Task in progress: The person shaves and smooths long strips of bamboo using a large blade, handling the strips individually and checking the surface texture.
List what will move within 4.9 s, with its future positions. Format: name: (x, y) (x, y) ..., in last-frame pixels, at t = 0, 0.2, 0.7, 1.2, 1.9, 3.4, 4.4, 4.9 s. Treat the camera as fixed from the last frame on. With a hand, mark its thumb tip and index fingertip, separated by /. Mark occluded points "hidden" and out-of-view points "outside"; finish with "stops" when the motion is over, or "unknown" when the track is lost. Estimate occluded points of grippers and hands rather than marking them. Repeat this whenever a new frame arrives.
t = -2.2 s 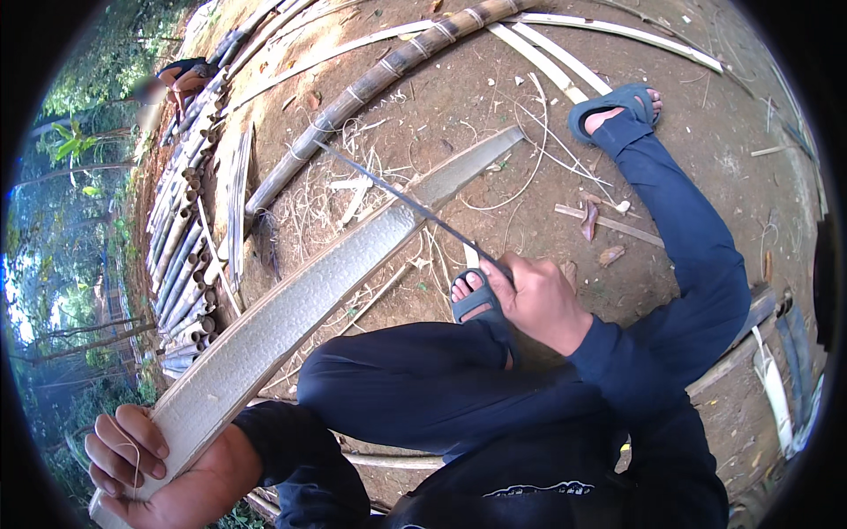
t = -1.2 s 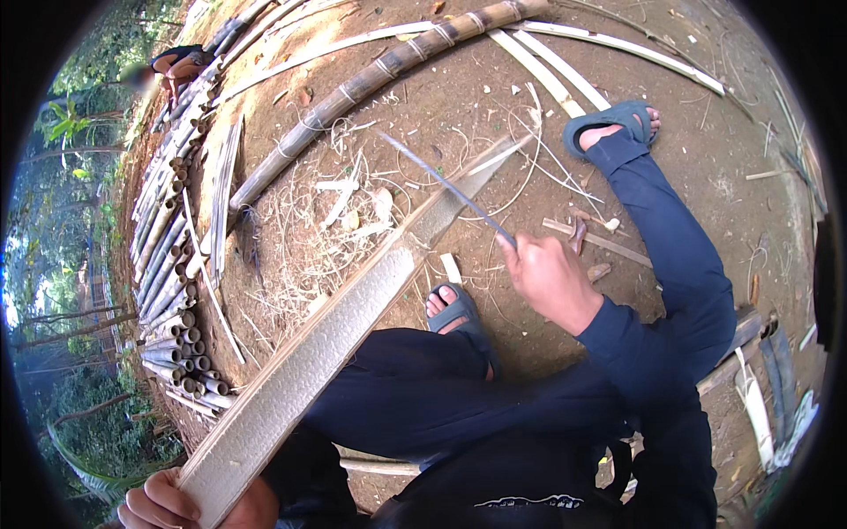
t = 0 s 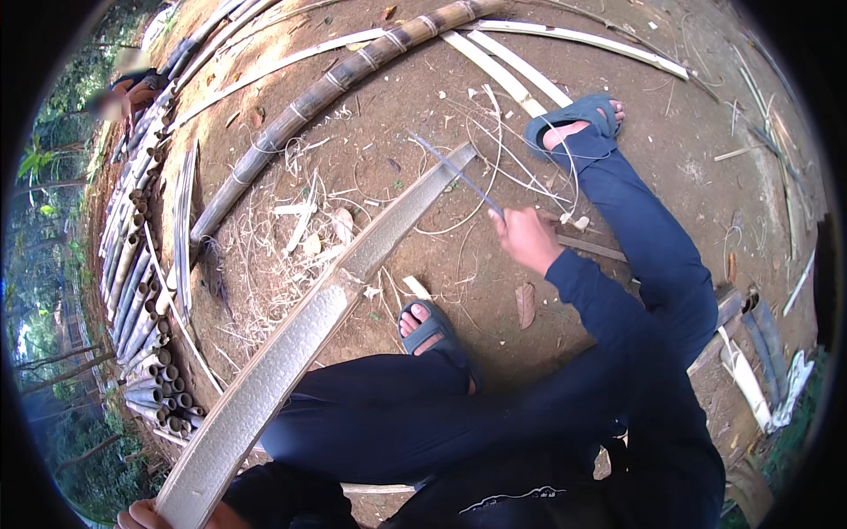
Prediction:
machete with a long dark blade: (461, 176) (428, 202) (310, 341) (320, 355) (434, 235) (369, 280) (351, 313) (390, 260)
long split bamboo strip: (322, 307) (313, 306) (301, 332) (317, 326) (317, 314) (314, 322) (304, 348) (300, 350)
right hand: (493, 210)/(509, 225) (465, 269)/(472, 261) (415, 398)/(398, 348) (429, 375)/(440, 359) (479, 261)/(488, 260) (432, 324)/(449, 316) (433, 377)/(443, 357) (446, 310)/(463, 307)

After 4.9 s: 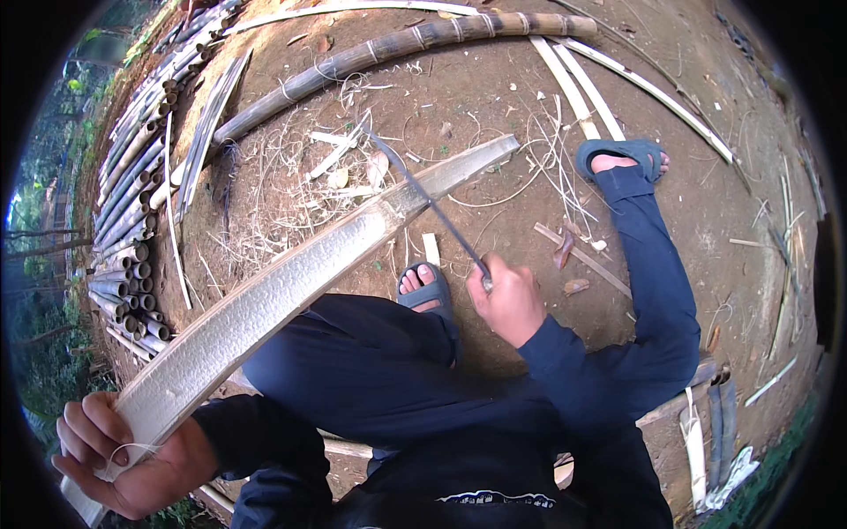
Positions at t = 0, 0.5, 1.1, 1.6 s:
machete with a long dark blade: (433, 206) (340, 277) (489, 175) (471, 203)
long split bamboo strip: (324, 258) (336, 257) (354, 250) (342, 251)
left hand: (72, 470)/(102, 474) (85, 495)/(113, 494) (87, 476)/(111, 478) (75, 474)/(101, 479)
right hand: (471, 271)/(487, 273) (438, 331)/(450, 319) (512, 240)/(519, 244) (504, 243)/(513, 245)

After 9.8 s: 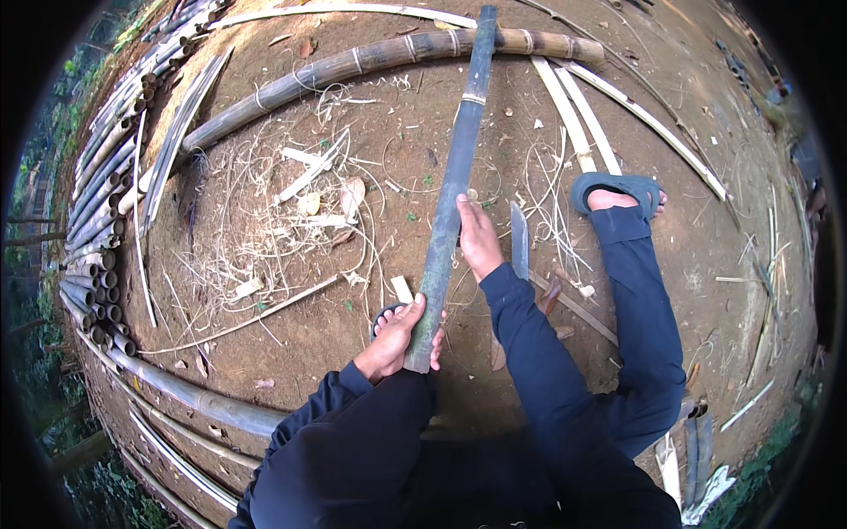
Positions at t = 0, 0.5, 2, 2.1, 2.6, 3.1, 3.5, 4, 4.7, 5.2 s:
machete with a long dark blade: (520, 251) (520, 269) (415, 275) (399, 324) (403, 318) (407, 296) (432, 193) (432, 236) (493, 105) (439, 209)
long split bamboo strip: (454, 185) (438, 220) (421, 220) (421, 204) (422, 191) (435, 194) (426, 199) (425, 195) stops
left hand: (421, 296)/(443, 320) (409, 300)/(426, 311) (386, 304)/(408, 332) (386, 306)/(407, 330) (385, 301)/(404, 330) (377, 316)/(404, 337) (370, 321)/(399, 342) (365, 328)/(393, 344) (398, 361)/(396, 348) (395, 364)/(390, 355)
right hand: (461, 204)/(459, 208) (511, 319)/(534, 297) (481, 296)/(486, 290) (474, 311)/(475, 302) (478, 304)/(477, 287) (484, 265)/(486, 250) (493, 204)/(502, 197) (495, 214)/(502, 199) (524, 161)/(535, 157) (509, 203)/(515, 191)

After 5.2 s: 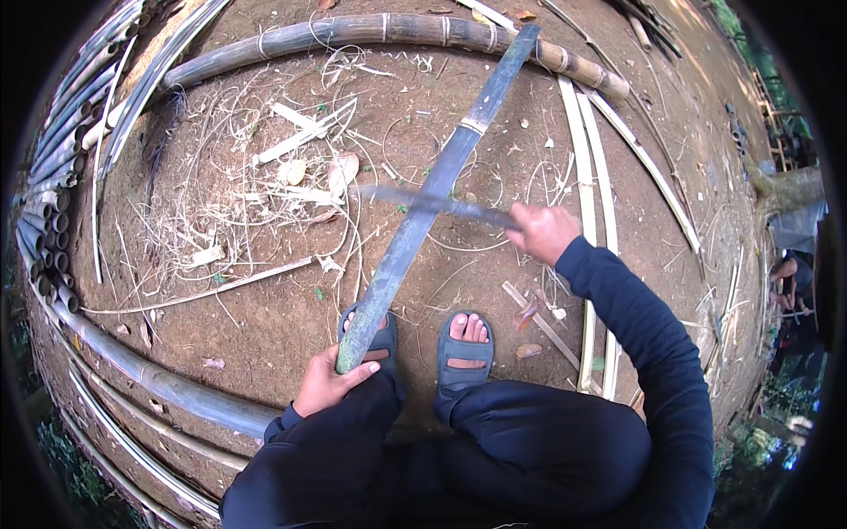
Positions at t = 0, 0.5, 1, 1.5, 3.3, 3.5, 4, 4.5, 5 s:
machete with a long dark blade: (443, 205) (517, 111) (499, 131) (471, 159) (455, 184) (494, 145) (518, 115) (539, 125) (406, 276)
long split bamboo strip: (435, 189) (444, 193) (442, 194) (431, 198) (442, 197) (449, 196) (450, 192) (456, 213) (427, 238)
left hand: (377, 365)/(370, 352) (384, 363)/(380, 349) (381, 360)/(372, 349) (371, 358)/(356, 347) (354, 354)/(343, 365) (358, 361)/(344, 369) (360, 369)/(342, 377) (353, 381)/(331, 390) (305, 407)/(291, 414)
right hand: (520, 219)/(528, 208) (542, 179)/(554, 176) (538, 177)/(548, 173) (540, 183)/(549, 176) (510, 230)/(522, 224) (528, 203)/(541, 195) (547, 172)/(560, 175) (566, 169)/(578, 170) (476, 292)/(490, 277)

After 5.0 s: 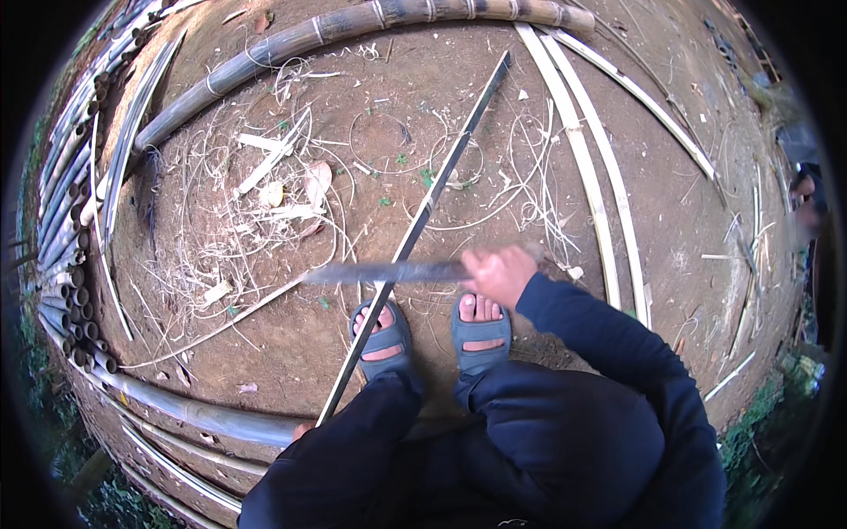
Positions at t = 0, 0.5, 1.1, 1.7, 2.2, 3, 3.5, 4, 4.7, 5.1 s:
machete with a long dark blade: (397, 271) (457, 164) (516, 81) (525, 75) (539, 75) (440, 212) (423, 224) (444, 261) (462, 194) (448, 200)
long split bamboo strip: (417, 225) (416, 224) (415, 224) (418, 218) (413, 218) (423, 231) (428, 245) (441, 244) (441, 245) (433, 245)
left hand: (332, 416)/(320, 425) (328, 420)/(316, 431) (331, 417)/(317, 430) (330, 410)/(315, 423) (318, 400)/(306, 411) (370, 355)/(348, 341) (381, 329)/(364, 316) (394, 320)/(377, 307) stops
right hand: (473, 271)/(484, 252) (516, 183)/(523, 173) (549, 116)/(560, 116) (546, 117)/(557, 122) (560, 113)/(571, 118) (488, 248)/(504, 234) (484, 262)/(498, 251) (496, 270)/(508, 260) (509, 244)/(523, 238) (500, 250)/(514, 246)

